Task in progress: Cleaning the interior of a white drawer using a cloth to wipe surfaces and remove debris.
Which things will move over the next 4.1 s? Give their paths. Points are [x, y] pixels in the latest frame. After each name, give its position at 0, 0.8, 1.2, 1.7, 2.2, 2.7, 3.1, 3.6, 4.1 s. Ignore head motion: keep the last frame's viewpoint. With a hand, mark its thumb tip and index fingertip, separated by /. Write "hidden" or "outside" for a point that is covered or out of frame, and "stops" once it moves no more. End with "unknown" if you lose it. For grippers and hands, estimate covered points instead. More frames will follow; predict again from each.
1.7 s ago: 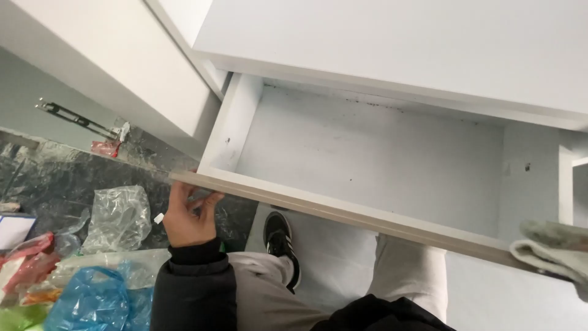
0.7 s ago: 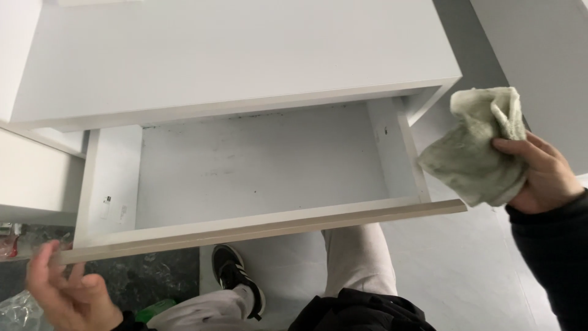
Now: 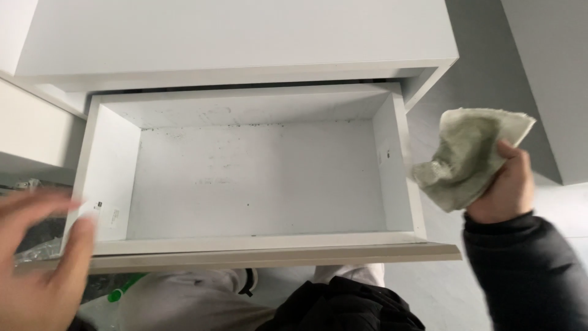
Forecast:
white drawer: [250, 175] [239, 156] [238, 158] [238, 157] [236, 156] [237, 156] [237, 157] [239, 159] [240, 161]
pale green cloth: [470, 158] [459, 198] [457, 197] [454, 197] [456, 199] [454, 199] stops
small white sticker label: [385, 156] [377, 154] hidden hidden hidden hidden hidden [365, 147] [371, 156]
left hand: [92, 214]/[87, 206] [375, 160]/[360, 159] [375, 159]/[359, 161] [377, 162]/[365, 163] [379, 163]/[372, 162] [386, 161]/[376, 151] [378, 151]/[375, 152] [363, 150]/[359, 136] [357, 153]/[373, 152]
right hand: [499, 145]/[480, 127] [493, 210]/[475, 178] [486, 207]/[468, 178] [477, 206]/[469, 184] [481, 206]/[471, 184] [479, 206]/[467, 182] [476, 207]/[466, 188] [474, 208]/[468, 220] [473, 207]/[469, 218]

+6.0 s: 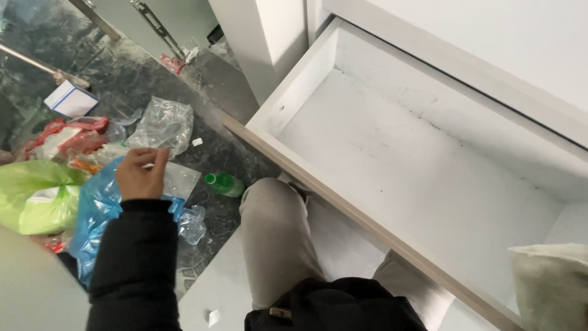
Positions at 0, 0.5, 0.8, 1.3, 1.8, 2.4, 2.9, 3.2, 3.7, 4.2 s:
left hand: [168, 151]/[164, 154] [120, 155]/[99, 149] [92, 154]/[73, 144] [96, 141]/[59, 123] [260, 98]/[262, 108] [255, 90]/[258, 105] [252, 95]/[258, 111] [261, 94]/[261, 109] [262, 95]/[262, 112] [261, 96]/[265, 114]

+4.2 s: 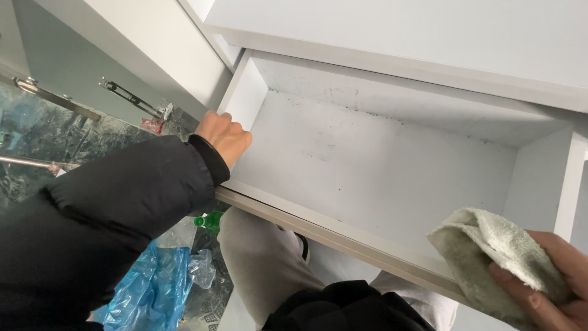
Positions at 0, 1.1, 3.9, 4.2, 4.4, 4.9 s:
pale green cloth: [493, 262] [490, 259] hidden hidden [327, 239] [253, 249]
left hand: [219, 137]/[227, 152] [223, 142]/[224, 158] [170, 210]/[159, 196] [194, 217]/[181, 202] [181, 198]/[182, 195] [227, 239]/[198, 220]

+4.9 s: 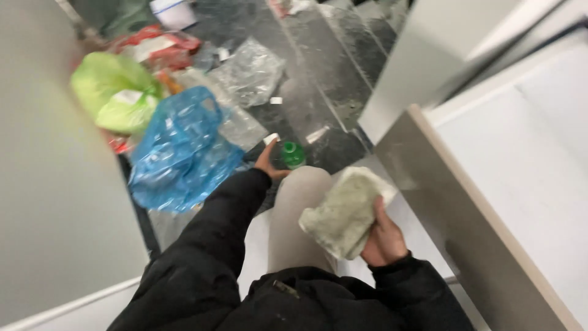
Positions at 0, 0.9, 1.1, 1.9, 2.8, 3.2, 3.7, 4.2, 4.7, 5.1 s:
white drawer: [514, 193] [514, 193] [514, 193] outside [569, 270] [570, 276] [570, 276] [562, 270] [562, 269] [552, 269]
pale green cloth: [347, 213] outside outside [492, 125] [498, 199] [468, 149] [449, 165] [417, 178] [423, 169] [423, 200]
left hand: [293, 170]/[279, 134] [278, 166]/[256, 140] [273, 118]/[256, 99] [459, 210]/[464, 154] [455, 179]/[473, 160] [451, 179]/[469, 159] [446, 176]/[462, 158] [439, 174]/[455, 159] [439, 175]/[453, 161] [436, 187]/[433, 117]

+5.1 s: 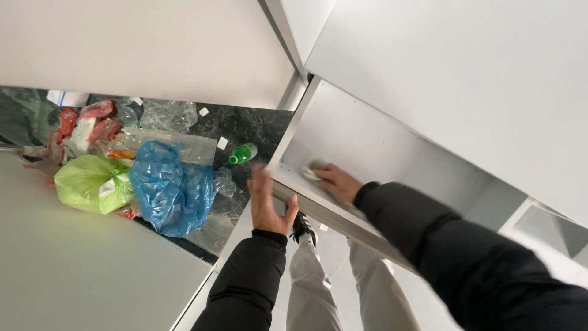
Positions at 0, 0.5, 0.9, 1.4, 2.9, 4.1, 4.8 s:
pale green cloth: [314, 170] [289, 176] [313, 191] [316, 190] [278, 170] [318, 101] [445, 224]
left hand: [294, 194]/[268, 170] [299, 197]/[257, 167] [298, 198]/[256, 166] [301, 199]/[260, 166] [292, 195]/[261, 171] stops
right hand: [317, 183]/[309, 170] [302, 188]/[290, 176] [328, 205]/[311, 198] [325, 197]/[312, 190] [283, 173]/[272, 172] [331, 102]/[318, 78] [472, 203]/[466, 215]

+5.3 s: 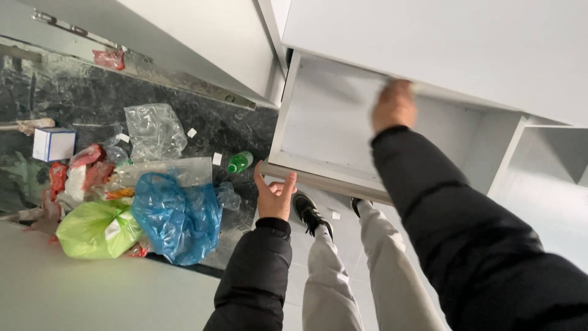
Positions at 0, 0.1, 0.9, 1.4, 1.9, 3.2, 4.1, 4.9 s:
white drawer: [390, 136] [391, 135] [388, 134] [391, 131] [390, 128] [384, 132] [372, 144] [370, 139]
pale green cloth: [397, 88] [346, 72] [435, 110] [281, 111] [286, 101] [358, 171] [489, 199] [458, 219]
left hand: [293, 174]/[259, 164] [293, 175]/[258, 164] [295, 175]/[260, 163] [295, 174]/[260, 161] [294, 173]/[261, 162] [292, 177]/[258, 166] [280, 176]/[252, 169] [246, 171]/[237, 163]
right hand: [387, 87]/[397, 77] [343, 80]/[343, 67] [431, 112]/[445, 93] [284, 131]/[274, 123] [292, 161]/[267, 164] [364, 184]/[343, 184] [504, 211]/[485, 208] [464, 218]/[469, 211]

